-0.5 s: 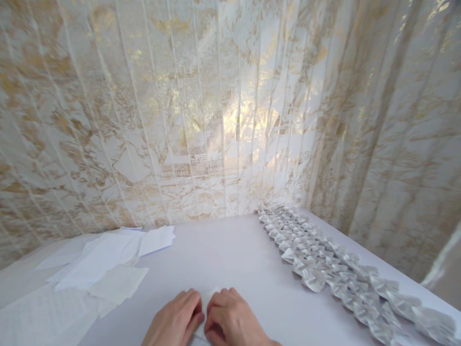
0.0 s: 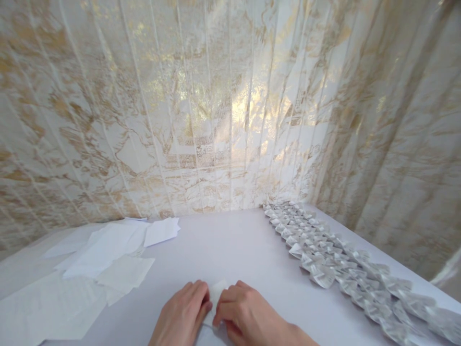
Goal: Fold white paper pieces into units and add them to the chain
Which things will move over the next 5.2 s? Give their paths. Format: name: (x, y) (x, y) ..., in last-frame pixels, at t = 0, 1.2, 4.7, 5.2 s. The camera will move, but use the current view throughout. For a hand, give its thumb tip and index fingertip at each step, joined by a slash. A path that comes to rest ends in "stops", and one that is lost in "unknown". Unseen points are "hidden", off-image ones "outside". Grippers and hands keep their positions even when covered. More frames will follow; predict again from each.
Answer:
right hand: (227, 326)/(215, 330) (216, 340)/(221, 337) (228, 301)/(217, 291) (232, 302)/(219, 287)

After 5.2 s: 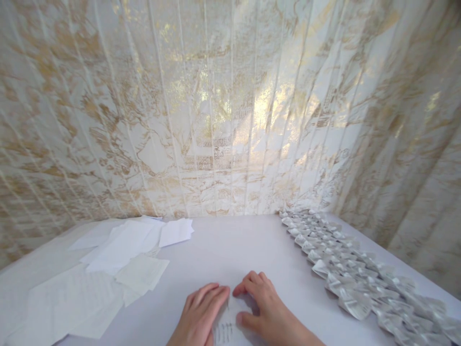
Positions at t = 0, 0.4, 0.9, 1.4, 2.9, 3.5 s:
small white printed paper: (228, 322) (225, 315) (229, 312) (231, 309) (226, 310) (243, 301)
right hand: (248, 319)/(234, 300) (234, 319)/(234, 315) (238, 312)/(238, 318) (249, 313)/(247, 319) (231, 325)/(226, 329) (279, 316)/(251, 303)

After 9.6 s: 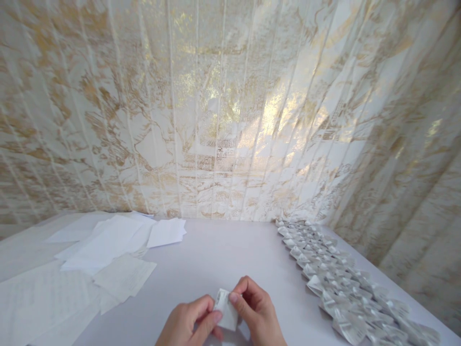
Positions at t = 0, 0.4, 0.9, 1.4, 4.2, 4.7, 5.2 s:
small white printed paper: (226, 309) (227, 307) (225, 294) (219, 286) (222, 317) (228, 301) (210, 305)
right hand: (232, 292)/(236, 305) (234, 288)/(239, 301) (233, 287)/(238, 304) (231, 304)/(227, 286) (229, 301)/(222, 291) (230, 304)/(238, 308) (225, 318)/(216, 307)

